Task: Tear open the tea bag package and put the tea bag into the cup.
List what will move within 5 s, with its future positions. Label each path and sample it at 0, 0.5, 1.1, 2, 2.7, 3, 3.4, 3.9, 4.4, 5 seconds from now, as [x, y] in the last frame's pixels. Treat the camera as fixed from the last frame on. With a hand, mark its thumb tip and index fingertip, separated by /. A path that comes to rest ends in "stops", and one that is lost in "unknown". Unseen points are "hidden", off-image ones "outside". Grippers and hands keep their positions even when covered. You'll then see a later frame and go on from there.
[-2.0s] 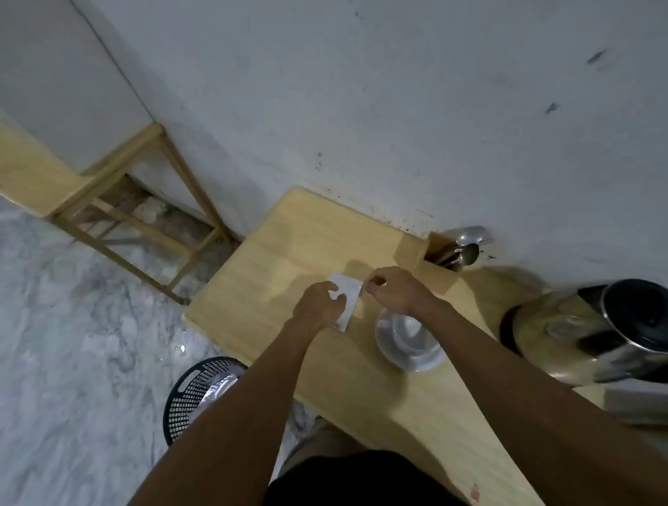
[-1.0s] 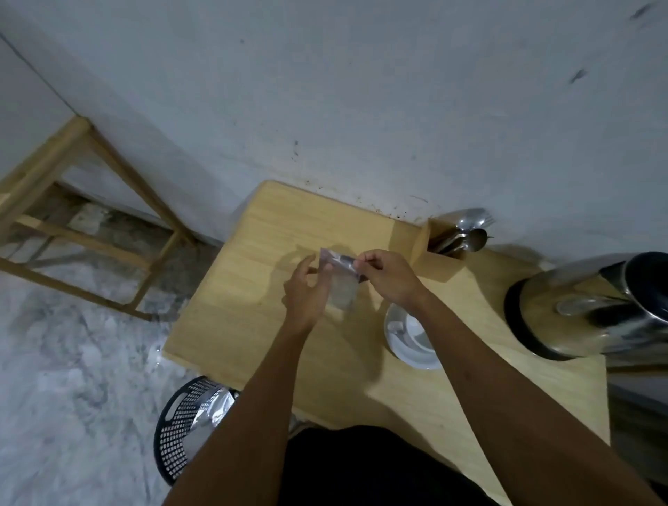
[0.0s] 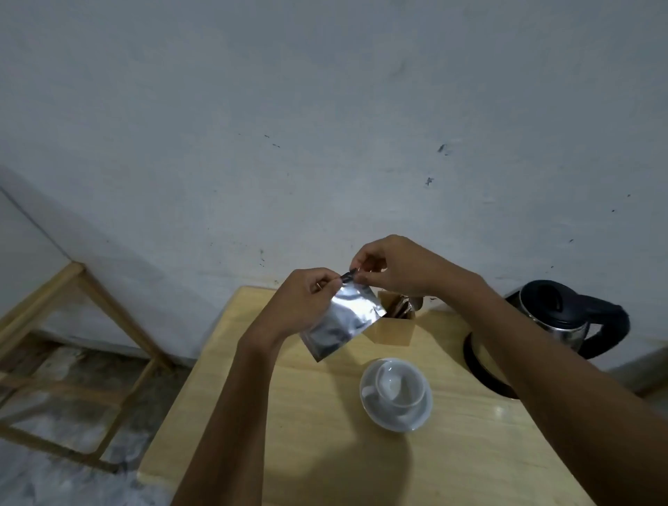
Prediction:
silver foil tea packet: [342, 318] [333, 313] [337, 318] [328, 317] [333, 317] [334, 321] [328, 321] [330, 317] [317, 319] [327, 315]
left hand: [339, 278]/[344, 290] [334, 274]/[341, 285] [331, 273]/[345, 279] [326, 265]/[339, 278] [327, 261]/[339, 272] [328, 265]/[339, 274] [330, 266]/[339, 280] [331, 263]/[344, 270] [331, 278]/[338, 288] [331, 288]/[336, 307]
right hand: [357, 276]/[353, 274] [345, 274]/[346, 276] [352, 276]/[351, 284] [340, 268]/[341, 273] [341, 271]/[342, 275] [342, 272]/[341, 275] [338, 277]/[339, 278] [348, 268]/[348, 268] [341, 280]/[338, 277] [341, 284]/[341, 283]

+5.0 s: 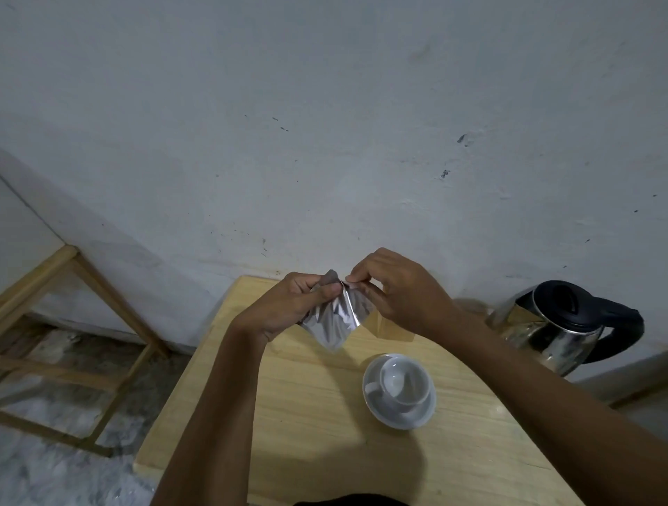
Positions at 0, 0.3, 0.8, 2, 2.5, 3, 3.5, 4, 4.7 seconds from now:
silver foil tea packet: [337, 313] [337, 318] [324, 308] [301, 361] [390, 383] [408, 394] [418, 368] [414, 358] [413, 357]
narrow silver foil strip: hidden hidden [359, 284] [314, 382] stops
left hand: [342, 285]/[346, 304] [346, 289]/[354, 301] [328, 277]/[337, 291] [299, 333]/[310, 336] [381, 360]/[363, 374] [403, 371]/[400, 381] [393, 363]/[395, 363] stops
right hand: [353, 280]/[353, 279] [354, 283]/[352, 283] [371, 285]/[372, 282] [341, 349]/[331, 345] [411, 390]/[416, 368] [431, 422]/[429, 411] [439, 372]/[436, 364] [437, 361]/[439, 363] [430, 362]/[433, 363]

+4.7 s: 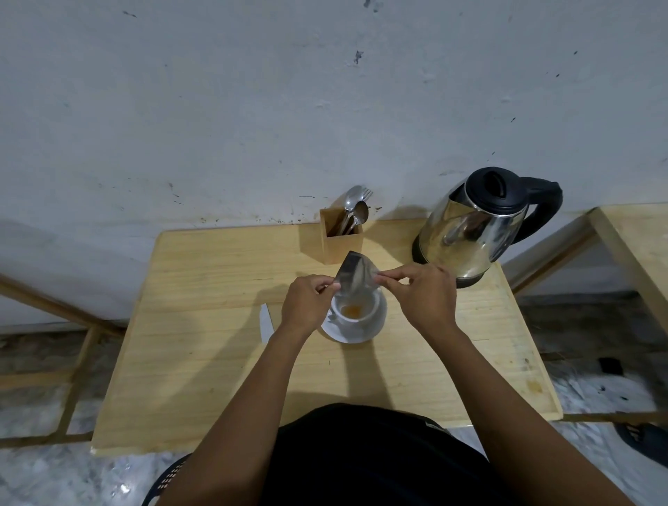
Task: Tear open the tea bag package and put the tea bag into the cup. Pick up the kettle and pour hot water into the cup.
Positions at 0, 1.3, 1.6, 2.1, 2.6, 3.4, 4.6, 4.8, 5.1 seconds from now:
silver foil tea packet: [357, 274] [357, 279] [355, 275] [355, 272] [352, 274] [352, 287] [281, 312] [280, 312] [276, 315]
left hand: [336, 283]/[338, 284] [352, 282]/[341, 296] [350, 276]/[344, 281] [357, 274]/[349, 275] [355, 275]/[346, 274] [329, 262]/[335, 290] [288, 320]/[275, 308] [287, 320]/[277, 313] [324, 297]/[322, 302]
right hand: [373, 275]/[377, 275] [380, 272]/[380, 272] [380, 271]/[380, 271] [379, 270]/[378, 271] [379, 275]/[377, 275] [384, 293]/[383, 290] [349, 305]/[362, 273] [357, 300]/[362, 275] [389, 275]/[384, 272]

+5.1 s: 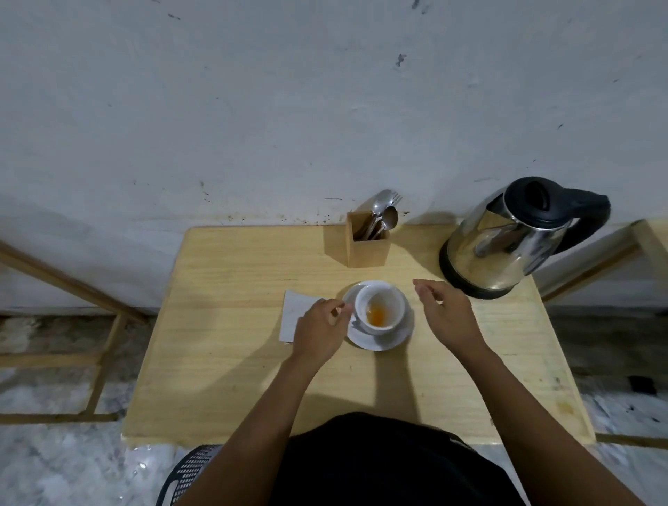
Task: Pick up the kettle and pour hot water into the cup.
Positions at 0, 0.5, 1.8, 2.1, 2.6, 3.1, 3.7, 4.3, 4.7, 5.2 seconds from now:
steel electric kettle with black handle: [507, 239] [507, 239] [520, 239] [522, 239] [535, 224] [517, 268] [495, 288] [496, 284] [504, 285] [506, 282]
left hand: [351, 303]/[348, 307] [355, 305]/[355, 304] [359, 305]/[366, 309] [360, 304]/[364, 306] [360, 304]/[360, 303] [359, 308]/[362, 313] [356, 310]/[359, 307] stops
right hand: [420, 286]/[414, 281] [580, 253]/[573, 243] [579, 183]/[593, 218] [570, 189]/[610, 216] [570, 158]/[624, 182] [482, 204]/[546, 203] [436, 251]/[488, 232] [432, 248]/[480, 227] [440, 250]/[488, 224] [440, 249]/[485, 222]

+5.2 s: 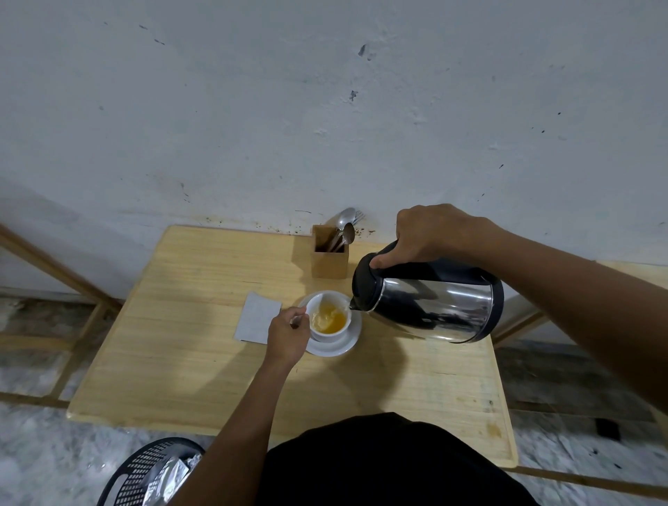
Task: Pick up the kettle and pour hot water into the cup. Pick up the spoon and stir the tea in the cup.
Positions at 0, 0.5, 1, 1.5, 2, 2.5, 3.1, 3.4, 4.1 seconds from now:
steel electric kettle with black handle: [429, 297] [430, 296] [432, 297] [432, 292] [432, 293] [445, 285] [450, 264] stops
right hand: [369, 261]/[411, 241] [367, 260]/[411, 239] [366, 259]/[409, 237] [371, 253]/[416, 229] [380, 251]/[431, 234] [467, 223]/[513, 254] [514, 230]/[534, 262] [515, 228]/[533, 259] [525, 218]/[518, 244]

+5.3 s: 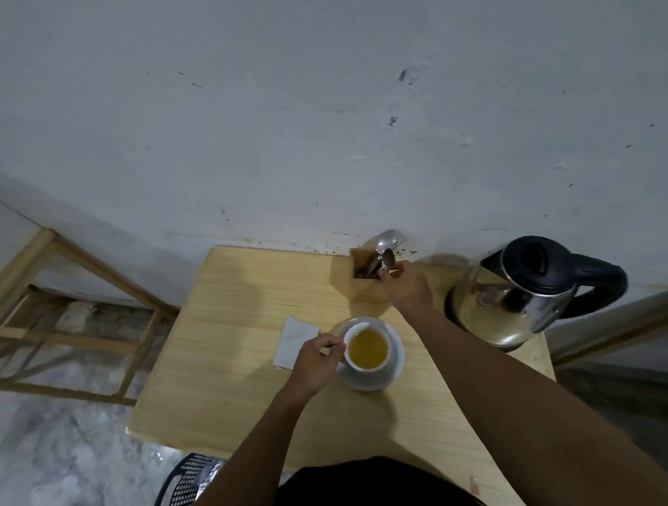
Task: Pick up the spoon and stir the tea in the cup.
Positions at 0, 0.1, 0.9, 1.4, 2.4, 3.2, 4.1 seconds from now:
metal spoon: [384, 266] [383, 268] [402, 297] [403, 353] [377, 346] [368, 355] [371, 342]
right hand: [382, 270]/[389, 270] [383, 268]/[388, 271] [400, 276]/[400, 274] [398, 349]/[395, 364] [388, 335]/[390, 333] [371, 347]/[378, 334] [377, 333]/[380, 321]

